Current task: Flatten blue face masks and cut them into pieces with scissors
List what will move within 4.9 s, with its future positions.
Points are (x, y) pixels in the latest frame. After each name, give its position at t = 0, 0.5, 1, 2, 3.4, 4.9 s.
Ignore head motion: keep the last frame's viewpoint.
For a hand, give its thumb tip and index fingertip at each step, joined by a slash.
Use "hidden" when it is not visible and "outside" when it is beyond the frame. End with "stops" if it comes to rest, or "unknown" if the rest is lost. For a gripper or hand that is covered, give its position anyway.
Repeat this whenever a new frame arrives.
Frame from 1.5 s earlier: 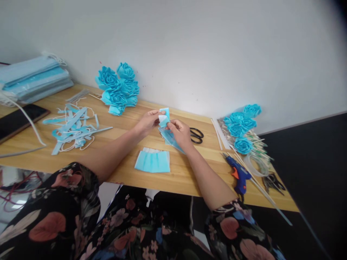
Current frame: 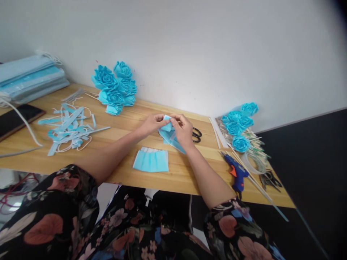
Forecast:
folded blue face mask piece: (168, 122) (169, 115) (167, 116) (170, 115) (163, 110) (163, 116)
left hand: (171, 122)/(169, 124) (165, 113)/(163, 116) (163, 112)/(160, 113) (165, 122)/(168, 108) (159, 102)/(166, 112) (169, 119)/(169, 115)
right hand: (172, 118)/(170, 117) (174, 116)/(174, 111) (171, 119)/(171, 122) (175, 117)/(174, 122) (177, 116)/(174, 119) (173, 119)/(171, 120)

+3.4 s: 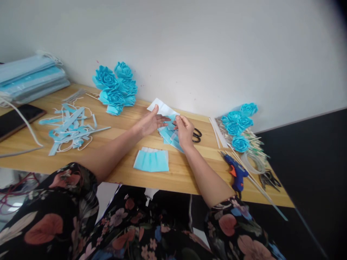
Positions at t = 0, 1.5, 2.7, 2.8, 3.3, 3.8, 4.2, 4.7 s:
folded blue face mask piece: (164, 110) (163, 116) (169, 118) (169, 119) (170, 123) (173, 119) (169, 116) (169, 117)
left hand: (159, 103)/(167, 112) (169, 119)/(169, 116) (168, 116)/(166, 117) (168, 116)/(165, 119) (169, 119)/(166, 123) (169, 119)/(167, 121) (167, 115)/(163, 117) (166, 116)/(160, 116)
right hand: (178, 116)/(174, 120) (173, 119)/(172, 120) (174, 118)/(176, 110) (174, 118)/(175, 111) (176, 117)/(174, 122) (169, 121)/(172, 116) (172, 120)/(174, 114) (172, 122)/(172, 112)

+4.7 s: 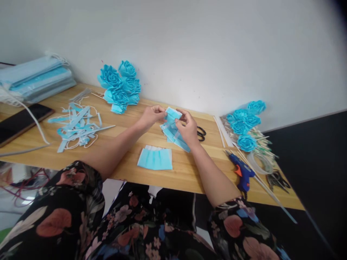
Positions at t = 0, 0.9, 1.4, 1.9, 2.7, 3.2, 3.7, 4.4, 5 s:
folded blue face mask piece: (173, 116) (170, 116) (173, 118) (169, 112) (162, 109) (160, 106) (159, 103) (159, 106) (161, 107)
large black-handled scissors: (199, 134) (199, 134) (199, 134) (199, 134) (199, 134) (193, 127) (181, 130) (177, 121) (174, 117)
left hand: (169, 114)/(164, 114) (171, 115)/(168, 116) (173, 116)/(169, 118) (170, 112)/(167, 112) (161, 107)/(160, 107) (158, 104)/(157, 103) (156, 102)/(154, 103) (156, 105)/(156, 104) (158, 107)/(158, 106)
right hand: (176, 120)/(176, 111) (175, 121)/(173, 113) (178, 116)/(177, 120) (173, 120)/(173, 114) (193, 118)/(189, 114) (197, 133)/(195, 121) (187, 126)/(170, 128) (180, 120)/(164, 124) (179, 116)/(163, 119)

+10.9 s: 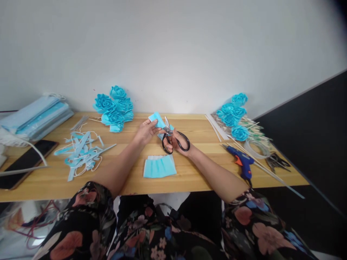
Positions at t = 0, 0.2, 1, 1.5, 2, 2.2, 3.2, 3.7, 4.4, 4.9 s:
folded blue face mask piece: (157, 120) (158, 119) (158, 119) (158, 120) (152, 117) (151, 118) (150, 117) (153, 119) (164, 124) (164, 126)
large black-handled scissors: (170, 134) (171, 133) (173, 134) (172, 133) (174, 132) (173, 132) (169, 136) (178, 129) stops
left hand: (159, 119)/(158, 120) (159, 119)/(158, 120) (159, 118)/(158, 119) (158, 119)/(157, 119) (151, 116)/(150, 117) (150, 115)/(151, 117) (150, 117)/(152, 118) (153, 116)/(155, 119) (168, 127)/(167, 124) (170, 130)/(171, 122)
right hand: (173, 128)/(159, 132) (175, 126)/(161, 130) (177, 122)/(162, 130) (175, 124)/(163, 131) (179, 124)/(162, 130) (177, 126)/(162, 131) (171, 130)/(158, 137) (170, 130)/(167, 124) (171, 130)/(173, 121) (168, 132)/(172, 123)

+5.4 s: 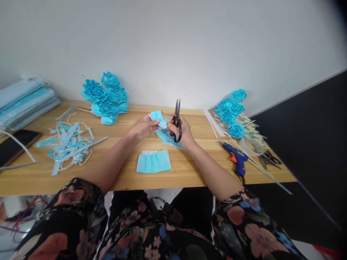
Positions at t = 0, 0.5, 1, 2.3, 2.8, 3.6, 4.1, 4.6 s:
folded blue face mask piece: (158, 118) (150, 112) (152, 113) (155, 114) (155, 114) (156, 113) (158, 115) (159, 115)
large black-handled scissors: (177, 122) (167, 129) (168, 128) (169, 127) (169, 127) (170, 126) stops
left hand: (162, 120)/(162, 115) (156, 113)/(152, 113) (158, 115)/(155, 114) (160, 117)/(158, 116) (160, 117)/(159, 115) (158, 111)/(158, 115) (159, 114)/(160, 116) (159, 114)/(161, 117)
right hand: (167, 123)/(169, 114) (161, 127)/(159, 130) (162, 125)/(159, 130) (168, 122)/(164, 122) (168, 123)/(164, 114) (174, 119)/(161, 120) (175, 117)/(162, 122) (177, 119)/(163, 117)

